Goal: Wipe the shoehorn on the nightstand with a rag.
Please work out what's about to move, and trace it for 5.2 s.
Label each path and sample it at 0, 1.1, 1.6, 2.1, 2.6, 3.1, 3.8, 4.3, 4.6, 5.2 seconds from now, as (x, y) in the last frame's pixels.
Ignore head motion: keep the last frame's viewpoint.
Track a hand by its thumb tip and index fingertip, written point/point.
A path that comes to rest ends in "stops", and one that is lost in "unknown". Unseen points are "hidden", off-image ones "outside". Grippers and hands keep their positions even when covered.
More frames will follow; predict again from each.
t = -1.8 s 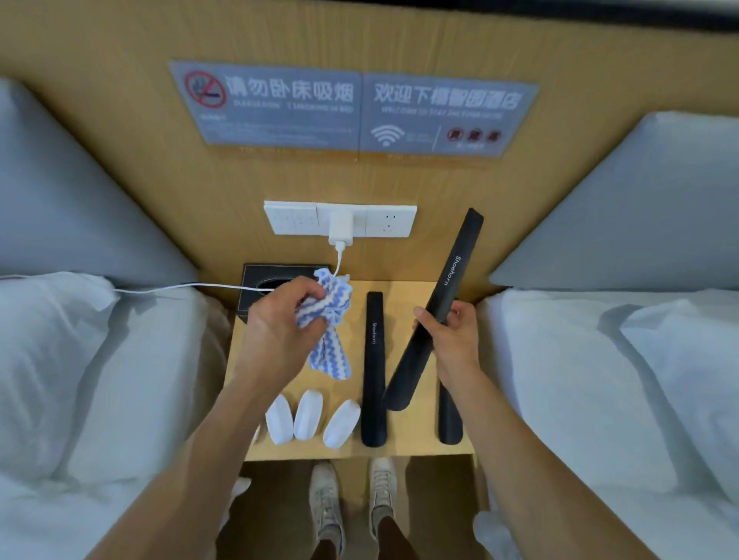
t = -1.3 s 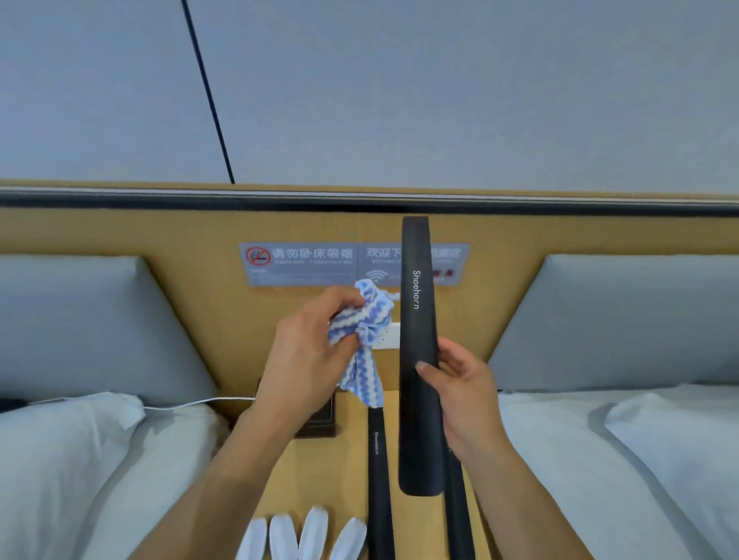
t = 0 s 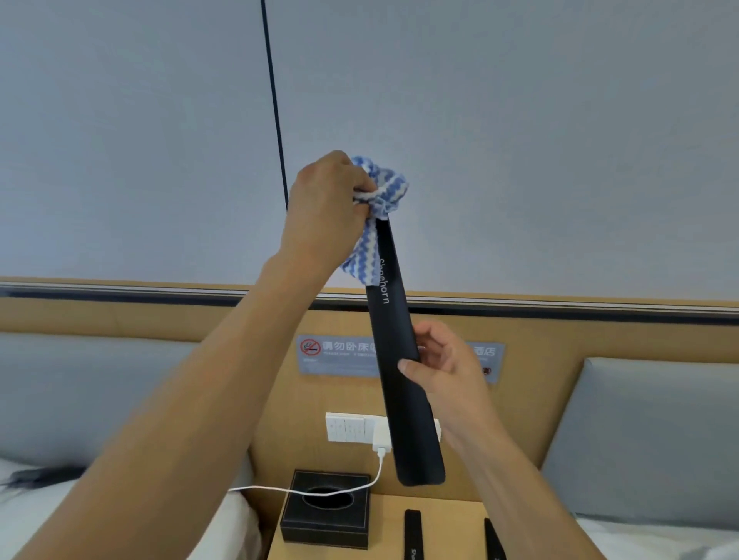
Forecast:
blue and white striped rag: (374, 206) (412, 304) (375, 339) (340, 350) (377, 343) (367, 359) (394, 318) (365, 237) (399, 273) (414, 328)
long black shoehorn: (397, 341) (396, 331) (439, 311) (444, 308) (408, 325) (406, 355) (401, 373) (387, 372) (395, 368) (394, 355)
left hand: (360, 199)/(369, 185) (398, 310)/(411, 299) (359, 348)/(377, 335) (326, 348)/(348, 342) (376, 338)/(390, 320) (374, 345)/(379, 331) (380, 326)/(392, 314) (345, 231)/(356, 226) (378, 288)/(395, 272) (395, 340)/(409, 324)
right hand: (396, 364)/(399, 333) (423, 312)/(398, 303) (463, 309)/(448, 299) (471, 302)/(457, 294) (414, 330)/(395, 326) (397, 352)/(397, 334) (397, 368)/(385, 347) (390, 372)/(376, 345) (395, 359)/(389, 334) (422, 329)/(400, 329)

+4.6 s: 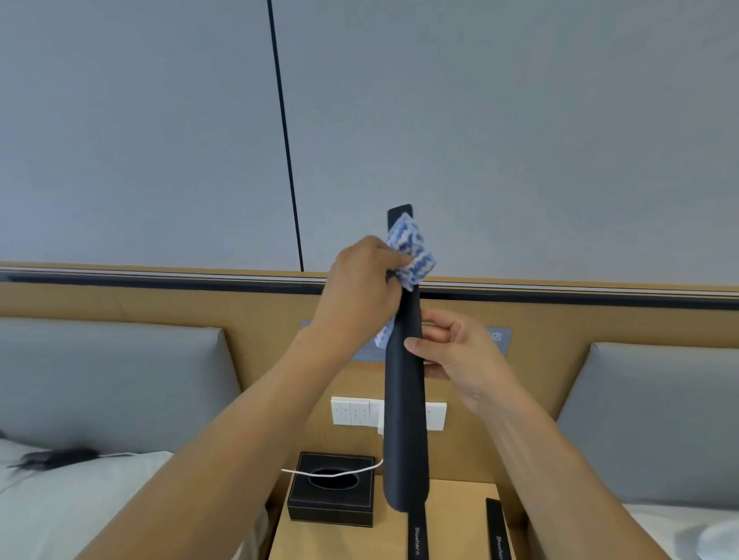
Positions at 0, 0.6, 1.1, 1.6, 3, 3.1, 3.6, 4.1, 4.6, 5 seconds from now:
blue and white striped rag: (410, 256) (424, 312) (406, 326) (325, 318) (418, 436) (415, 448) (392, 508) (380, 538) (374, 540) (364, 539)
long black shoehorn: (405, 352) (404, 339) (429, 321) (439, 314) (472, 448) (482, 476) (471, 547) (458, 546) stops
long black shoehorn: (417, 538) (417, 538) (417, 538) (417, 538) (417, 538) (417, 538) (417, 538) (417, 538) (406, 473) (397, 490)
left hand: (389, 272)/(405, 256) (405, 325)/(420, 308) (390, 331)/(401, 321) (304, 331)/(317, 321) (404, 442)/(412, 428) (400, 457)/(408, 445) (383, 525)/(388, 507) (372, 550)/(376, 536) (366, 555)/(369, 539) (355, 549)/(358, 535)
right hand: (405, 344)/(399, 318) (433, 313)/(410, 313) (469, 305)/(439, 308) (490, 304)/(463, 296) (464, 457)/(475, 432) (471, 482)/(486, 464) outside/(489, 556) (467, 558)/(481, 553) outside outside

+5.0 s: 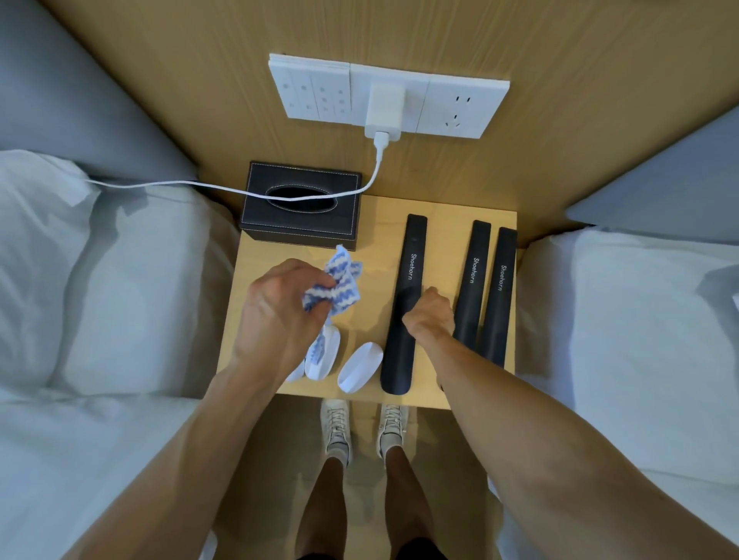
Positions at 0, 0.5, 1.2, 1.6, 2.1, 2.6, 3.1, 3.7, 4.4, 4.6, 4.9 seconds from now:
blue and white striped rag: (336, 289) (332, 287) (448, 3) hidden hidden hidden hidden hidden hidden hidden hidden
long black shoehorn: (405, 303) (417, 314) hidden hidden hidden hidden hidden hidden hidden hidden hidden
left hand: (323, 300)/(328, 284) (317, 299)/(325, 281) (356, 64)/outside unknown
right hand: (413, 319)/(423, 304) (426, 326)/(427, 316) (596, 231)/(636, 163) unknown

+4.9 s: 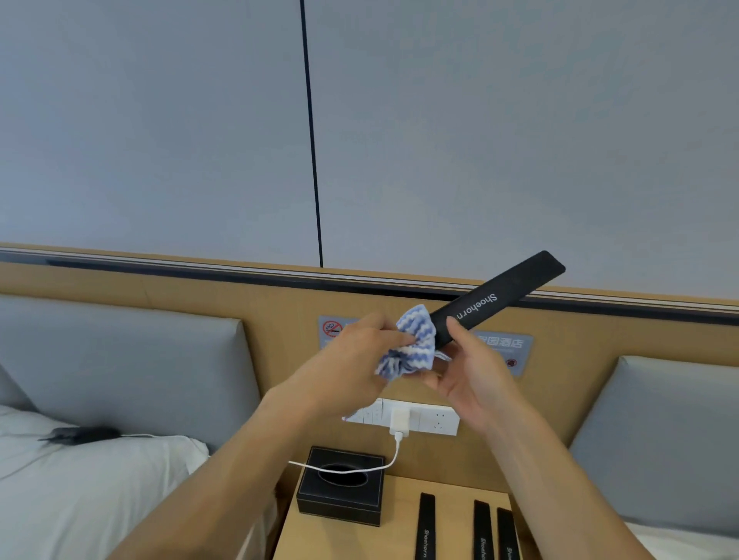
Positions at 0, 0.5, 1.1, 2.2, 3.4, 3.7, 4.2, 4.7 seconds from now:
blue and white striped rag: (410, 344) (396, 373) (365, 358) (381, 253) (425, 316) (412, 321) (320, 343) (394, 358)
long black shoehorn: (445, 323) (433, 333) (418, 363) (401, 366) (432, 327) (432, 332) (439, 336) (430, 356)
left hand: (393, 371)/(414, 330) (402, 378)/(409, 351) (364, 357)/(368, 335) (357, 271)/(374, 260) (413, 317)/(420, 304) (399, 331)/(405, 317) (312, 339)/(316, 324) (387, 369)/(390, 347)
right hand: (439, 323)/(413, 325) (423, 368)/(421, 340) (422, 359)/(417, 344) (409, 373)/(392, 345) (443, 315)/(421, 313) (458, 317)/(443, 317) (474, 325)/(457, 317) (449, 338)/(431, 344)

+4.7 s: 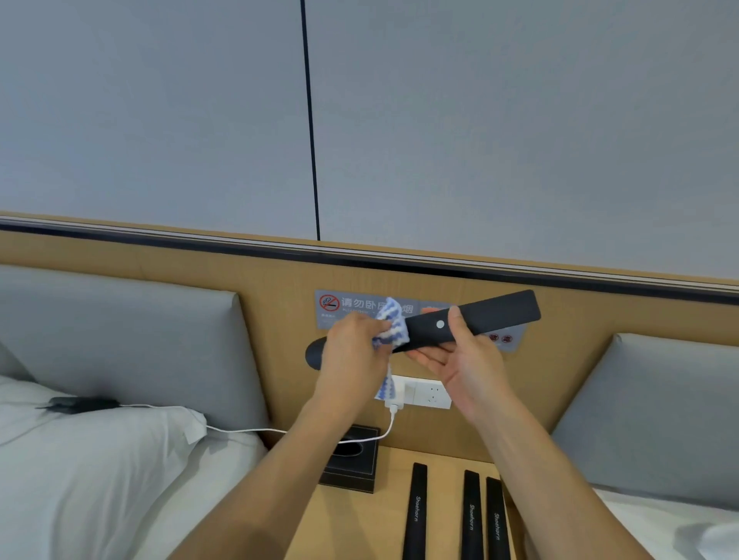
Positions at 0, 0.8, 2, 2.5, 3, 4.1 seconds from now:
blue and white striped rag: (390, 330) (415, 421) (358, 510) (350, 509) (355, 495) (419, 307)
long black shoehorn: (427, 329) (473, 430) (403, 464) (455, 500) stops
long black shoehorn: (417, 523) (417, 523) (417, 523) (391, 471) (404, 444) (436, 348)
left hand: (384, 341)/(387, 319) (405, 428)/(412, 402) (351, 520)/(356, 492) (341, 520)/(346, 492) (345, 507)/(353, 478) (418, 320)/(422, 282)
right hand: (447, 311)/(428, 318) (465, 442)/(477, 424) (436, 519)/(456, 522) (414, 553)/(426, 549) (440, 532)/(446, 532) (434, 373)/(430, 341)

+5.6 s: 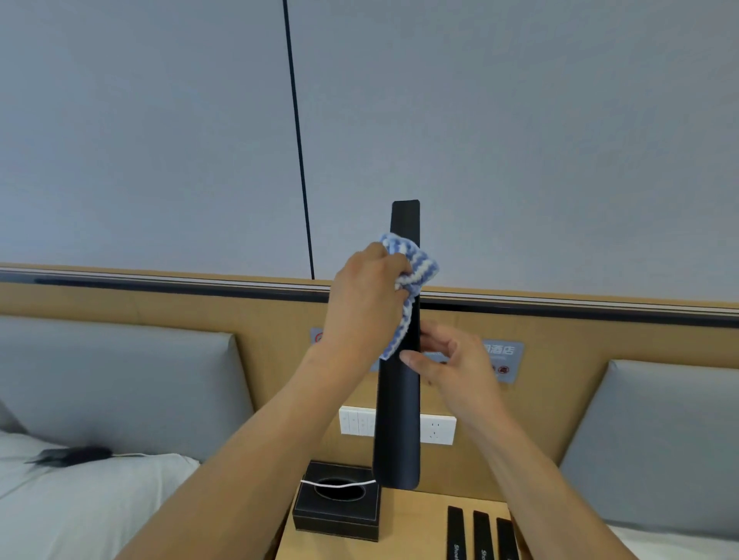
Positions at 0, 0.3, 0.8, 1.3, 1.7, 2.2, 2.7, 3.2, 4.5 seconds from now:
blue and white striped rag: (409, 277) (408, 308) (419, 337) (343, 362) (369, 365) (394, 366) (397, 402) (375, 351) (428, 254)
long black shoehorn: (402, 344) (395, 355) (428, 334) (453, 335) (445, 330) (425, 336) (418, 380) (427, 380) (427, 391)
left hand: (400, 279)/(403, 269) (399, 308)/(403, 292) (411, 349)/(411, 339) (333, 381)/(335, 371) (363, 367)/(371, 358) (396, 359)/(401, 338) (401, 410)/(412, 372) (372, 356)/(370, 325) (407, 270)/(423, 250)
right hand: (400, 353)/(397, 323) (398, 383)/(397, 327) (447, 323)/(422, 325) (484, 327)/(474, 319) (458, 324)/(447, 318) (416, 367)/(403, 346) (419, 375)/(420, 364) (425, 380)/(420, 357) (422, 382)/(414, 362)

